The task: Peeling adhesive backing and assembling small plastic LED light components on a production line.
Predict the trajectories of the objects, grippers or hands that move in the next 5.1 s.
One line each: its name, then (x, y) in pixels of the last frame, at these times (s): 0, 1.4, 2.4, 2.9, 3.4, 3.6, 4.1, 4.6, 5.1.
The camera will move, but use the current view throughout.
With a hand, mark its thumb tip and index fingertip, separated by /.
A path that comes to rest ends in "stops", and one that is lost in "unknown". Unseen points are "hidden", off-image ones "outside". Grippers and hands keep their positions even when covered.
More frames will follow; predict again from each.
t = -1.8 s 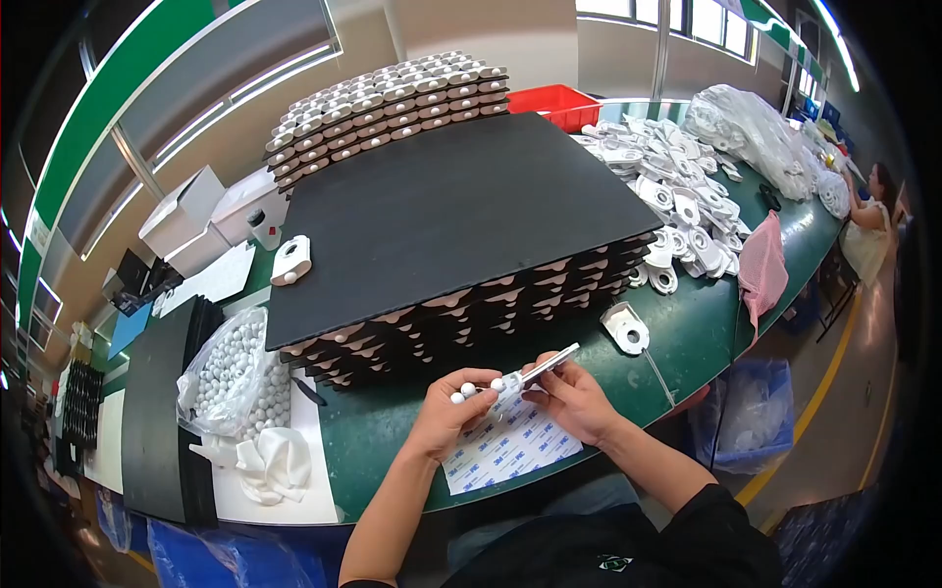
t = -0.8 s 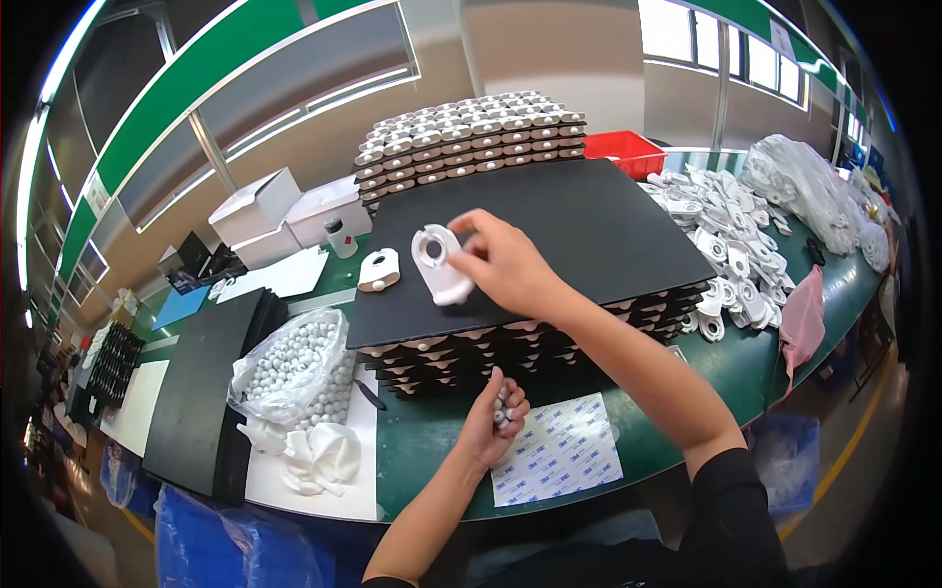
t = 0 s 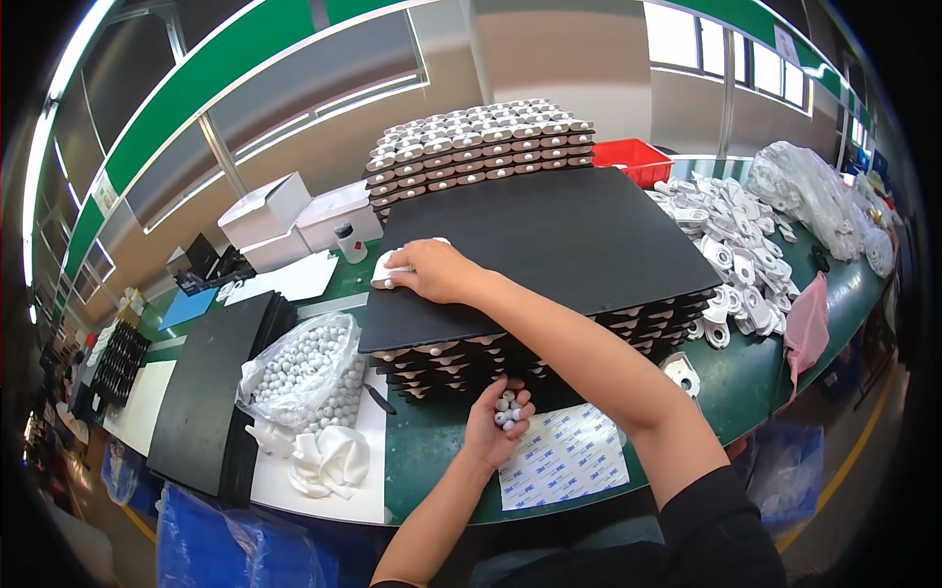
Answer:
white plastic light housing: (681, 376) (644, 412) (567, 438) (618, 410) (596, 442) (596, 440) (605, 405) (601, 416) (557, 394)
handful of small white balls: (508, 410) (519, 415) (516, 420) (525, 408) (531, 415) (533, 415) (532, 419) (542, 434) (449, 453)
left hand: (503, 380)/(519, 386) (529, 394)/(532, 388) (534, 396)/(536, 387) (544, 403)/(549, 401) (555, 415)/(559, 399) (559, 417)/(561, 401) (569, 433)/(561, 415) (581, 462)/(547, 448) (390, 436)/(377, 430)
right hand: (395, 279)/(394, 274) (642, 422)/(647, 412) (582, 444)/(582, 431) (607, 424)/(606, 414) (614, 448)/(611, 444) (611, 447)/(609, 445) (605, 413)/(604, 401) (603, 427)/(597, 411) (568, 408)/(561, 389)

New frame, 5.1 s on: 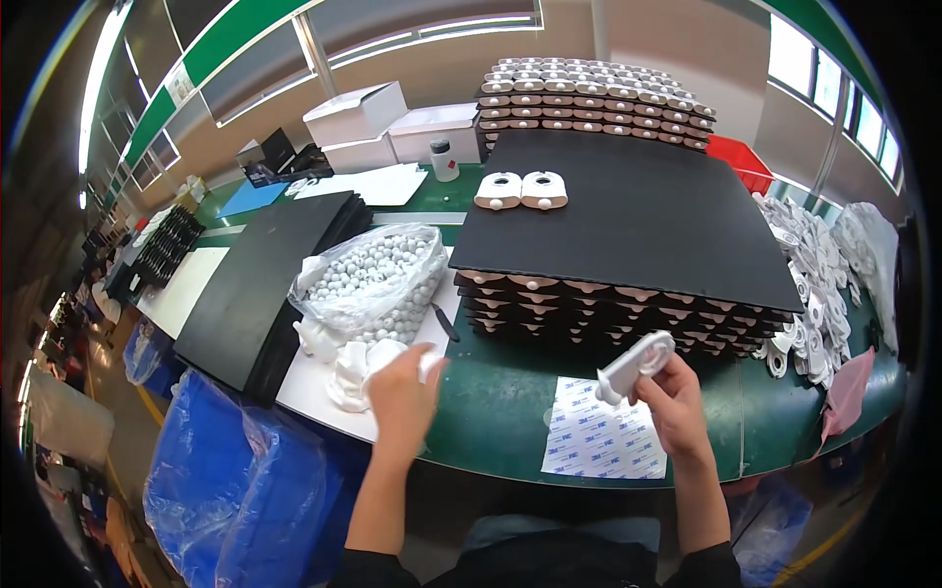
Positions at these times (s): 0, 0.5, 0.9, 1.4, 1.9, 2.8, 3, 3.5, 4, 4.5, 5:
white plastic light housing: (636, 366) (541, 351) (520, 358) (541, 345) (588, 219) (591, 193) stops
white plastic light housing: hidden hidden hidden hidden hidden hidden hidden (729, 417) (652, 406) (615, 414) (609, 423)
handful of small white balls: (507, 399) (401, 385) (405, 393) (411, 403) (457, 401) (527, 395) (572, 390) (589, 377) (582, 377) stops
white wiping cloth: (386, 363) (455, 360) (504, 377) (462, 392) (372, 372) (407, 378) stops
left hand: (447, 365)/(435, 356) (437, 363)/(441, 365) (488, 372)/(499, 372) (435, 371)/(433, 367) (407, 374)/(403, 376) (536, 374)/(550, 375) (597, 358)/(598, 368) (608, 354)/(616, 351) (604, 349)/(610, 352) (605, 354)/(609, 345) (609, 359)/(613, 346)
right hand: (639, 383)/(638, 362) (558, 364)/(537, 358) (534, 371)/(514, 370) (554, 358)/(538, 359) (622, 234)/(638, 204) (811, 311)/(816, 301) (768, 383)/(776, 366) (745, 425)/(734, 401) (670, 419)/(668, 409) (633, 421)/(635, 412) (629, 429)/(630, 415)

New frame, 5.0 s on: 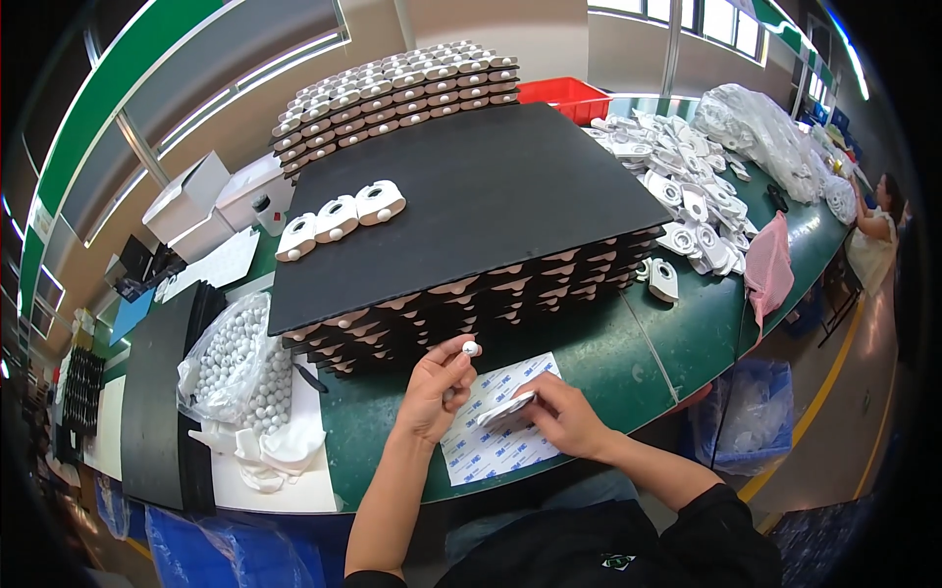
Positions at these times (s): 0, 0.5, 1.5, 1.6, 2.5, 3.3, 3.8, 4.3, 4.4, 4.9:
white plastic light housing: (506, 412) (568, 376) (540, 354) (541, 354) (445, 167) (423, 186) stops
white plastic light housing: (662, 281) (662, 281) (662, 281) (662, 281) (662, 281) (662, 281) (664, 294) (518, 391) stops
handful of small white balls: (450, 390) (466, 376) (468, 382) (468, 381) (459, 385) (461, 393) (468, 389) (455, 387) stops
left hand: (468, 356)/(471, 339) (488, 378)/(485, 361) (506, 391)/(496, 371) (506, 391)/(496, 372) (475, 361)/(465, 352) (471, 353)/(476, 345) (480, 353)/(485, 350) (467, 350)/(474, 346) (469, 352)/(474, 344) (471, 357)/(474, 340)
right hand: (528, 410)/(522, 397) (560, 382)/(565, 368) (544, 361)/(539, 352) (544, 360)/(539, 352) (464, 166)/(465, 147) (666, 146)/(662, 135) (667, 306)/(682, 295) (540, 395)/(535, 387) (532, 397)/(528, 390) (531, 399)/(530, 391)

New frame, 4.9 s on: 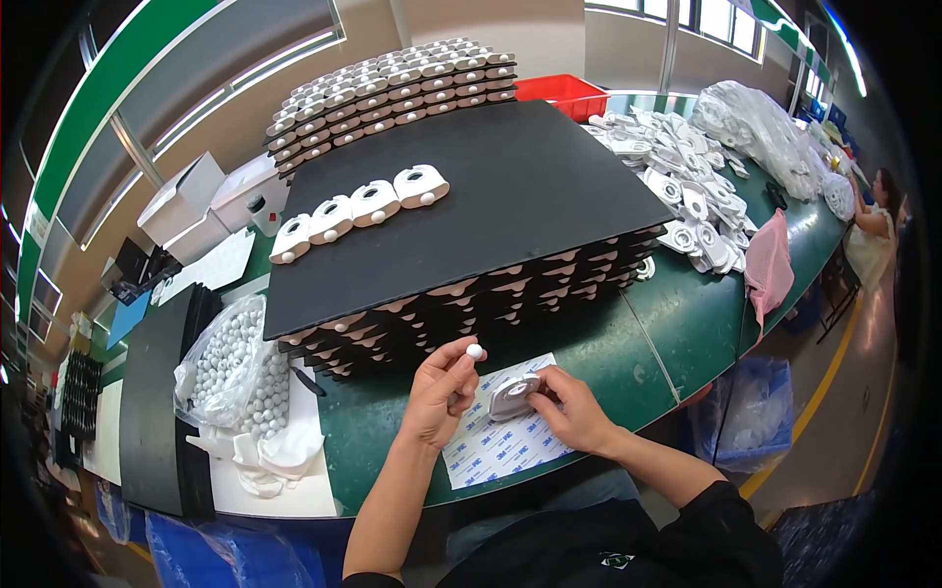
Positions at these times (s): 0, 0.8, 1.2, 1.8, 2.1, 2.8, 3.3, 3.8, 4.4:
white plastic light housing: (514, 397) (573, 374) (535, 391) (545, 355) (539, 354) (498, 156) (468, 171) stops
white plastic light housing: (645, 269) (645, 269) (645, 269) (645, 269) (645, 269) (645, 269) (645, 269) (649, 268) (656, 341)
left hand: (471, 358)/(474, 340) (497, 381)/(499, 363) (500, 383)/(502, 362) (508, 390)/(504, 369) (515, 400)/(505, 368) (482, 369)/(482, 347) (477, 366)/(477, 346) (471, 365)/(473, 343) (451, 344)/(468, 354)
right hand: (532, 400)/(531, 391) (563, 386)/(564, 372) (567, 407)/(569, 405) (551, 361)/(543, 345) (546, 366)/(537, 348) (515, 154)/(514, 138) (538, 119)/(527, 112) (659, 296)/(650, 281) (668, 344)/(660, 322)

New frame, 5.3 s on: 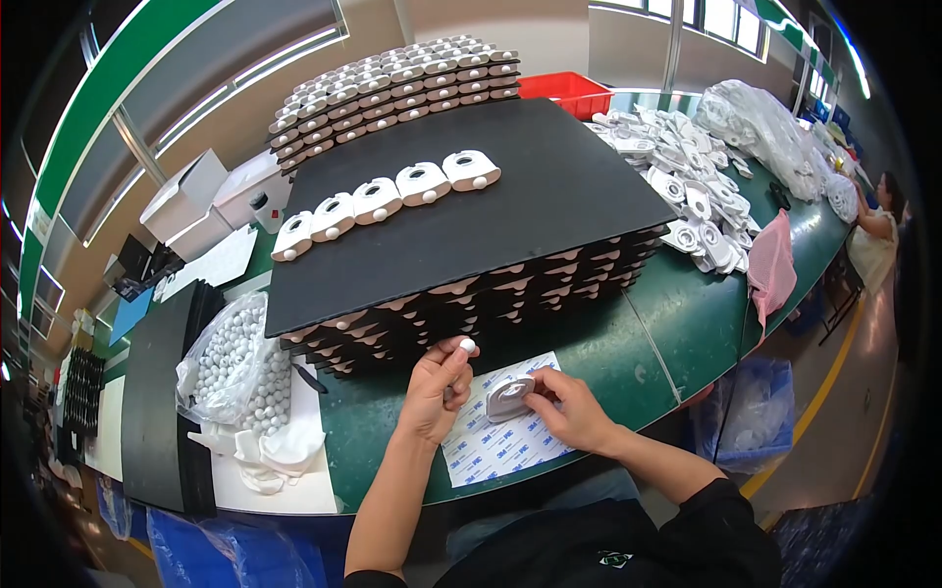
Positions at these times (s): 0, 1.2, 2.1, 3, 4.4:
white plastic light housing: (509, 397) (545, 395) (545, 350) (525, 180) (517, 163)
handful of small white balls: (449, 390) (456, 386) (468, 387) (454, 387) (453, 391)
left hand: (464, 351)/(466, 346) (495, 378)/(496, 357) (496, 371)/(501, 361) (464, 348)/(475, 357) (458, 348)/(463, 354)
right hand: (530, 400)/(527, 391) (569, 398)/(567, 396) (546, 355)/(544, 349) (556, 186)/(554, 160) (661, 336)/(675, 294)

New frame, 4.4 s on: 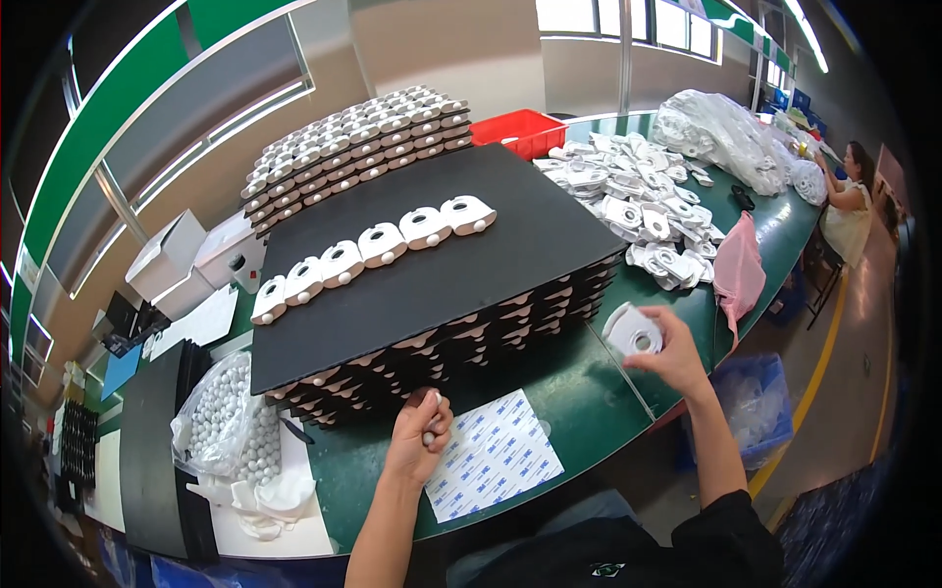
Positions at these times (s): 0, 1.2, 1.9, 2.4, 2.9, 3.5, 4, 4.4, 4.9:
white plastic light housing: (633, 332) (485, 436) (523, 411) (506, 432) (510, 390) (496, 395) (482, 334) (507, 192) (510, 197)
left hand: (430, 393)/(436, 399) (434, 393)/(446, 384) (450, 400)/(458, 386) (456, 402)/(468, 389) (476, 417)/(476, 401) (494, 438)/(480, 407) (494, 444)/(475, 396) (446, 403)/(451, 386) (438, 406)/(444, 389)
right hand: (627, 359)/(637, 317) (505, 437)/(502, 428) (521, 423)/(521, 414) (536, 438)/(531, 435) (519, 390)/(516, 382) (513, 403)/(500, 388) (519, 327)/(514, 304) (522, 176)/(522, 182) (669, 231)/(672, 225)

